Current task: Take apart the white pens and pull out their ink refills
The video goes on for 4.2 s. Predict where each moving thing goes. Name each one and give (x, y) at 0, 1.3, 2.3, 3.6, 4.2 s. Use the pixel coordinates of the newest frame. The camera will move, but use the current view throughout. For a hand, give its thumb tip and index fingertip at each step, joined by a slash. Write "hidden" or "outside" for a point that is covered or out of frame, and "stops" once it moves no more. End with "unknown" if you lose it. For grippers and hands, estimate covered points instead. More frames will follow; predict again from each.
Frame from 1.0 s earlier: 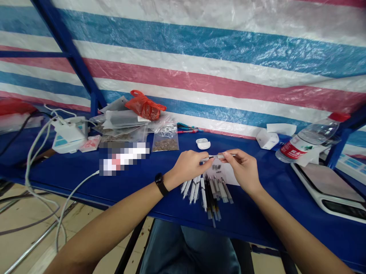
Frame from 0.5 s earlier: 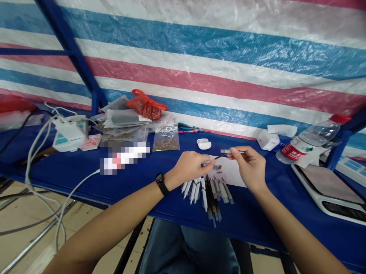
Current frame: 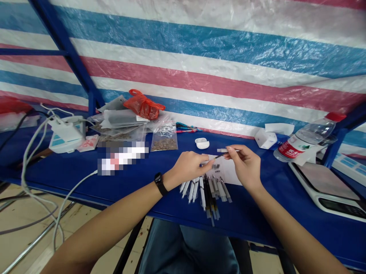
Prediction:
white pen barrel: (203, 164) (199, 157) (188, 151) (191, 153) (191, 152)
grey pen tip section: (226, 151) (221, 167) (226, 154) (224, 171) (222, 182)
black ink refill: (219, 156) (212, 175) hidden hidden hidden
left hand: (213, 161)/(199, 170) (206, 155)/(195, 163) (196, 150)/(184, 157) (196, 153)/(188, 160) (196, 153)/(189, 160)
right hand: (228, 147)/(226, 151) (210, 165)/(211, 173) (221, 156)/(223, 153) (216, 174)/(222, 177) (215, 185)/(229, 182)

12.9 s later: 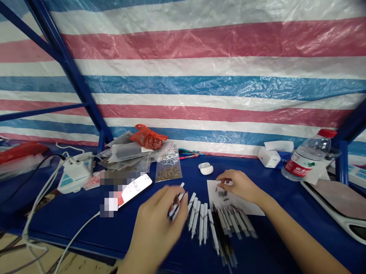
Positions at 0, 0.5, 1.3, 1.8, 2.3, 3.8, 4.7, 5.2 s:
white pen barrel: (176, 204) (179, 187) (188, 169) (199, 179) (199, 181) (191, 173) (199, 177) (201, 181)
black ink refill: hidden hidden hidden hidden hidden (216, 215) (221, 191) (221, 177)
left hand: (181, 191)/(182, 191) (173, 188)/(177, 188) (190, 169)/(191, 165) (198, 180)/(203, 180) (211, 179)/(211, 182) (202, 172)/(197, 178) (205, 179)/(202, 184) (207, 183)/(204, 187)
right hand: (220, 184)/(216, 184) (216, 188)/(213, 193) (217, 191)/(212, 194) (219, 187)/(212, 187) (209, 184)/(216, 180) (216, 206)/(217, 203) (226, 173)/(232, 172) (236, 169)/(247, 171)

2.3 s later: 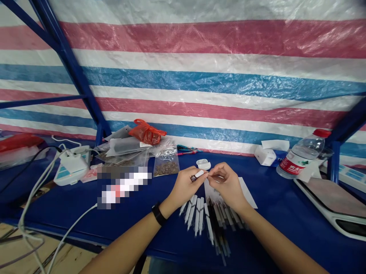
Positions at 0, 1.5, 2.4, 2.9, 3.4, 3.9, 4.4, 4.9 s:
white pen barrel: (197, 175) (190, 168) (197, 172) (199, 176) (199, 177) (194, 172) (198, 171) (204, 177)
black ink refill: hidden (212, 208) (219, 184) (219, 171) (210, 173) (195, 158) (202, 159) (213, 169)
left hand: (208, 173)/(209, 177) (200, 166)/(195, 172) (203, 173)/(199, 178) (205, 177)/(202, 181) (205, 178)/(203, 179) (208, 172)/(202, 178) (206, 167)/(204, 182) (212, 173)/(196, 191)
right hand: (206, 177)/(214, 175) (213, 200)/(213, 196) (223, 168)/(230, 167) (234, 163)/(244, 165) (217, 170)/(221, 164) (208, 177)/(204, 174) (213, 172)/(214, 174) (225, 163)/(224, 164)

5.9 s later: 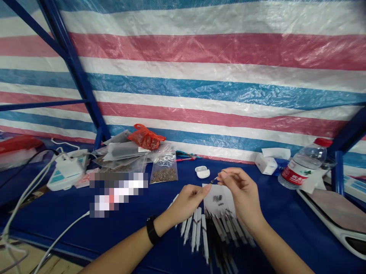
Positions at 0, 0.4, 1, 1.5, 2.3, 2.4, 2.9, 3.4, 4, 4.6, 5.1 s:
grey pen tip section: hidden hidden hidden hidden (248, 230) (247, 226) (237, 218) (231, 168) (228, 176) (211, 179) (217, 185)
left hand: (213, 184)/(194, 201) (213, 185)/(194, 201) (211, 184)/(192, 197) (210, 185)/(192, 196) (209, 186)/(190, 197) (210, 186)/(190, 197) (210, 186)/(191, 197) (209, 186)/(191, 198) (211, 186)/(192, 199) (206, 188)/(207, 191) (208, 191)/(209, 192)
right hand: (222, 173)/(224, 174) (217, 175)/(219, 177) (210, 181)/(213, 184) (212, 182)/(212, 177) (240, 223)/(245, 224) (238, 223)/(243, 220) (235, 221)/(239, 223) (233, 162)/(241, 166) (232, 171)/(236, 174) (214, 178)/(211, 176) (213, 176)/(225, 191)

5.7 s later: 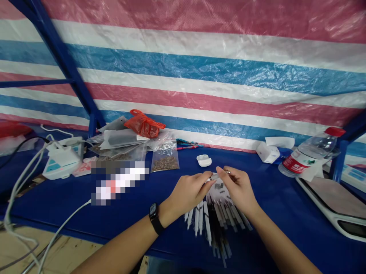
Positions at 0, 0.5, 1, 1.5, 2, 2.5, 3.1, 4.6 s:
white pen barrel: (208, 180) (209, 177) (205, 176) (204, 177) (203, 175) (172, 174) hidden (159, 182)
grey pen tip section: (218, 175) (217, 176) (214, 175) (212, 176) (211, 174) (181, 170) (182, 170) hidden
grey pen tip section: hidden hidden hidden hidden hidden (248, 201) (246, 183) (228, 255)
white pen barrel: hidden hidden hidden hidden hidden (173, 194) (176, 182) (191, 157)
left hand: (213, 180)/(212, 178) (212, 178)/(212, 177) (207, 174)/(206, 172) (207, 176)/(206, 177) (204, 174)/(199, 178) (175, 172)/(177, 166) (170, 185)/(172, 187) (192, 158)/(190, 162)

